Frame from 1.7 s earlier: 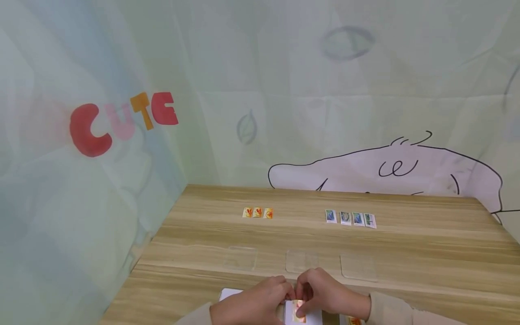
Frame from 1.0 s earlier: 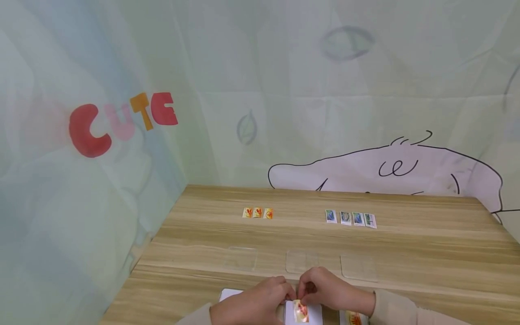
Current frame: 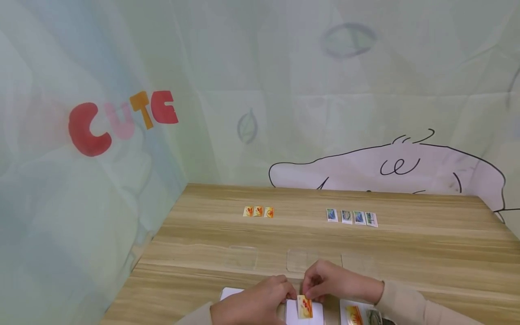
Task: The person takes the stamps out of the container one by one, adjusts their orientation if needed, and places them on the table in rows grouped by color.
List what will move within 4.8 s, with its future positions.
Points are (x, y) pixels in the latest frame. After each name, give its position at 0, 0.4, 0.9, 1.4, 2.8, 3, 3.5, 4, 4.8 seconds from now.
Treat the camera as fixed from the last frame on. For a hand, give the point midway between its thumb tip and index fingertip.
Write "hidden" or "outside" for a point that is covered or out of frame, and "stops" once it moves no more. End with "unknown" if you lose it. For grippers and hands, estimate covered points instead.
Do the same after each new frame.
yellow and red stamp: (305, 307) (306, 302) (306, 294) (308, 282) (303, 251) (302, 247) (300, 239) (301, 236) (298, 230)
right hand: (295, 292) (296, 287) (298, 280) (300, 269) (296, 242) (295, 238) (293, 231) (293, 228) (291, 223)

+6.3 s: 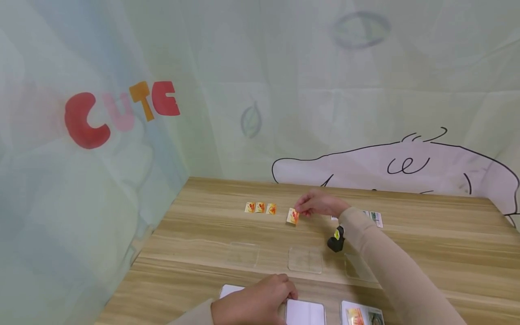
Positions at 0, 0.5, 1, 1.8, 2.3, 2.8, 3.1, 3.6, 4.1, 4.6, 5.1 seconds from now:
yellow and red stamp: (292, 217) (291, 214) (288, 212) (284, 209) stops
right hand: (286, 209) (284, 208) (281, 206) (277, 204) stops

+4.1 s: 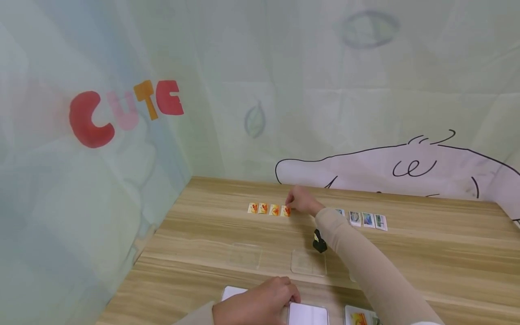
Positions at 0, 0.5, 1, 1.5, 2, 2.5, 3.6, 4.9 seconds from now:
left hand: (286, 315) (285, 315) (285, 316) (285, 316) (286, 316) (288, 316) (314, 306) (336, 317)
right hand: (277, 205) (277, 205) (277, 205) (277, 207) (278, 206) (281, 206) (295, 214) (334, 247)

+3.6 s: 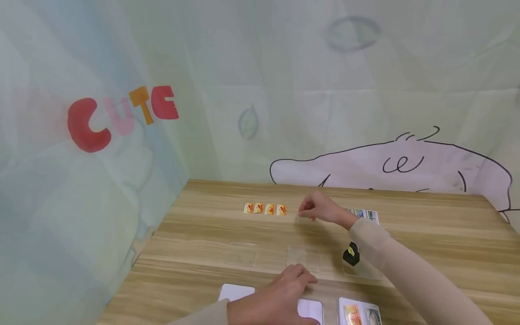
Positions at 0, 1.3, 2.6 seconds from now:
left hand: (307, 299) (329, 310) (342, 309)
right hand: (289, 212) (326, 242) (364, 281)

